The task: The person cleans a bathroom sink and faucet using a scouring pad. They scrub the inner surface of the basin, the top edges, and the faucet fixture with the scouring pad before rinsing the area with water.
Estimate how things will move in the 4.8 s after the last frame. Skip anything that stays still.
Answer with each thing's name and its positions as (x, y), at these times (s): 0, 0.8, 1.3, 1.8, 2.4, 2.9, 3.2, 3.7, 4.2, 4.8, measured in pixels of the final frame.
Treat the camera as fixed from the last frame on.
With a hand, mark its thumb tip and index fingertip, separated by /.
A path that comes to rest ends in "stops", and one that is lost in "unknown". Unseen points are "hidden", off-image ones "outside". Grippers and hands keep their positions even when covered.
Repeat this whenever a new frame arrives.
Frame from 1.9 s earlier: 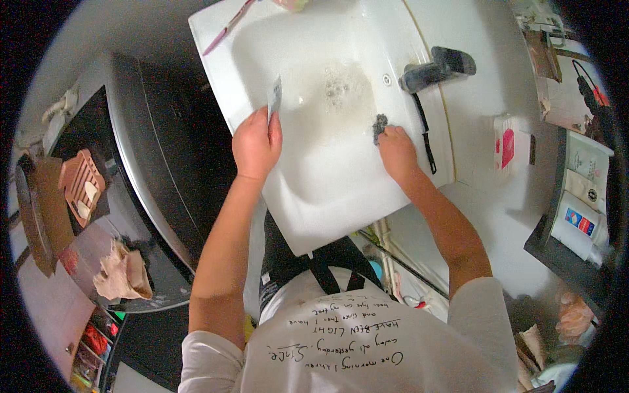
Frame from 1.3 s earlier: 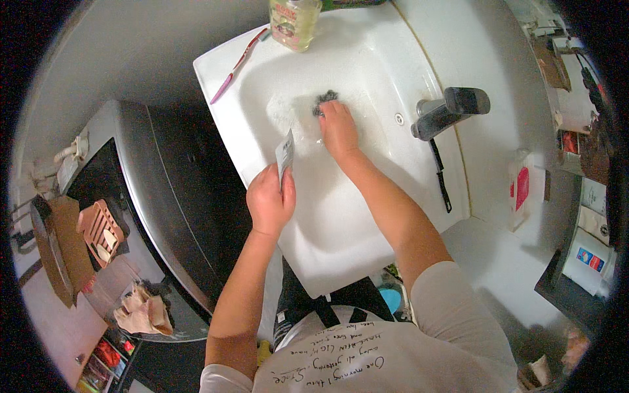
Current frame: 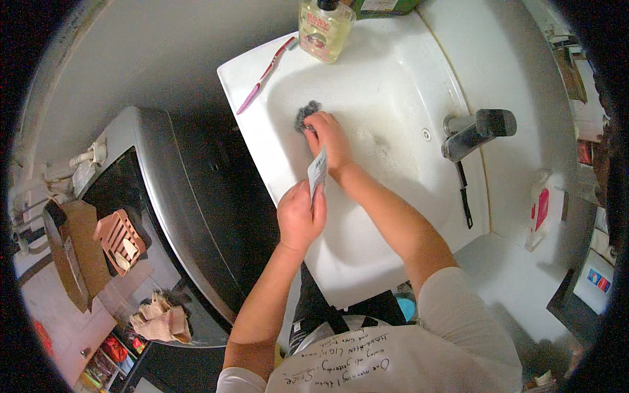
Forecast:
gray steel scouring pad: (308, 115) (377, 75) (386, 81) (398, 74) (388, 90) (383, 169) (407, 135) (413, 96) (401, 77) (402, 86)
small white sachet: (317, 171) (314, 171) (319, 172) (324, 174) (326, 177) (378, 133) stops
left hand: (321, 188)/(313, 193) (321, 187)/(313, 191) (323, 187)/(317, 191) (324, 195)/(317, 197) (327, 194)/(322, 185) (378, 156)/(363, 146) (412, 148)/(402, 131) (420, 115)/(408, 91) (409, 97)/(396, 73) (408, 104)/(398, 81)
right hand: (310, 128)/(309, 119) (392, 94)/(391, 91) (386, 99)/(386, 93) (388, 99)/(387, 95) (387, 104)/(387, 98) (388, 177)/(389, 166) (436, 209)/(436, 191) (441, 223)/(436, 209) stops

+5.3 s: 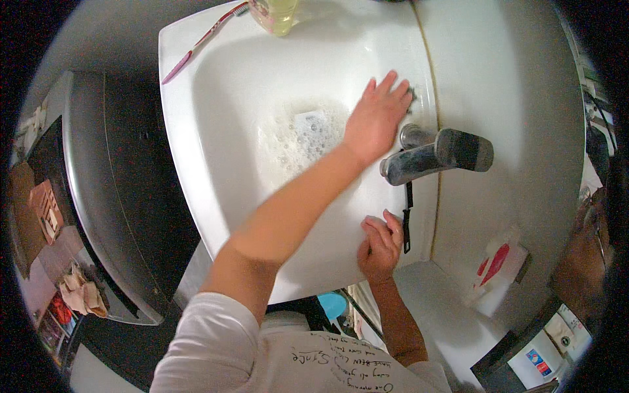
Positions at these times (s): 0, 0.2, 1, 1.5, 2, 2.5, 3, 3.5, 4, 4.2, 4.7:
gray steel scouring pad: (409, 96) (398, 32) (414, 82) (377, 172) (337, 230) (373, 224) (418, 152) (414, 174) (408, 198) (421, 181) (420, 143)
black narrow cleaning brush: (408, 214) (408, 214) (408, 214) (408, 214) (369, 216) (325, 218) (313, 223) (304, 223) (312, 219) (337, 197) (302, 171)
left hand: (397, 113)/(410, 92) (391, 50)/(400, 37) (397, 92)/(412, 75) (360, 184)/(377, 164) (337, 214)/(350, 213) (340, 219)/(345, 206) (320, 227)/(328, 217) (308, 235)/(318, 217) (314, 232)/(327, 222) (320, 226)/(333, 204) (354, 170)/(359, 145)
right hand: (370, 238)/(367, 226) (369, 238)/(365, 227) (366, 237)/(366, 226) (385, 230)/(390, 216) (358, 228)/(362, 213) (378, 230)/(390, 213) (409, 179)/(419, 161) (361, 170)/(362, 156) (419, 201)/(424, 188) (429, 185)/(438, 172) (410, 151)/(421, 149)

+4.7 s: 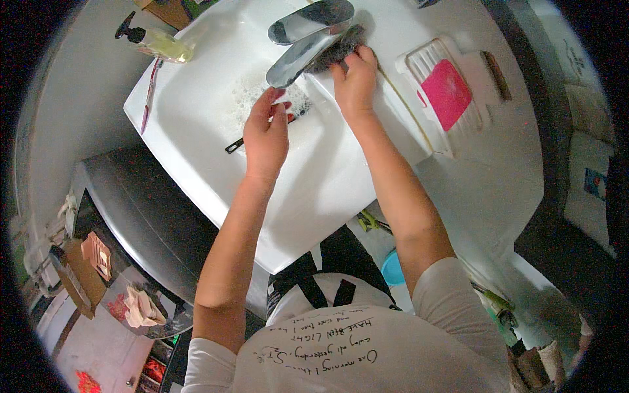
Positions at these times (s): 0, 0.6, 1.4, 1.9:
left hand: (281, 104)/(278, 85) (312, 67)/(309, 61) (314, 71)/(315, 59) (310, 81)/(315, 67)
right hand: (334, 63)/(341, 55) (324, 58)/(338, 36) (324, 57)/(338, 42) (323, 64)/(339, 52)

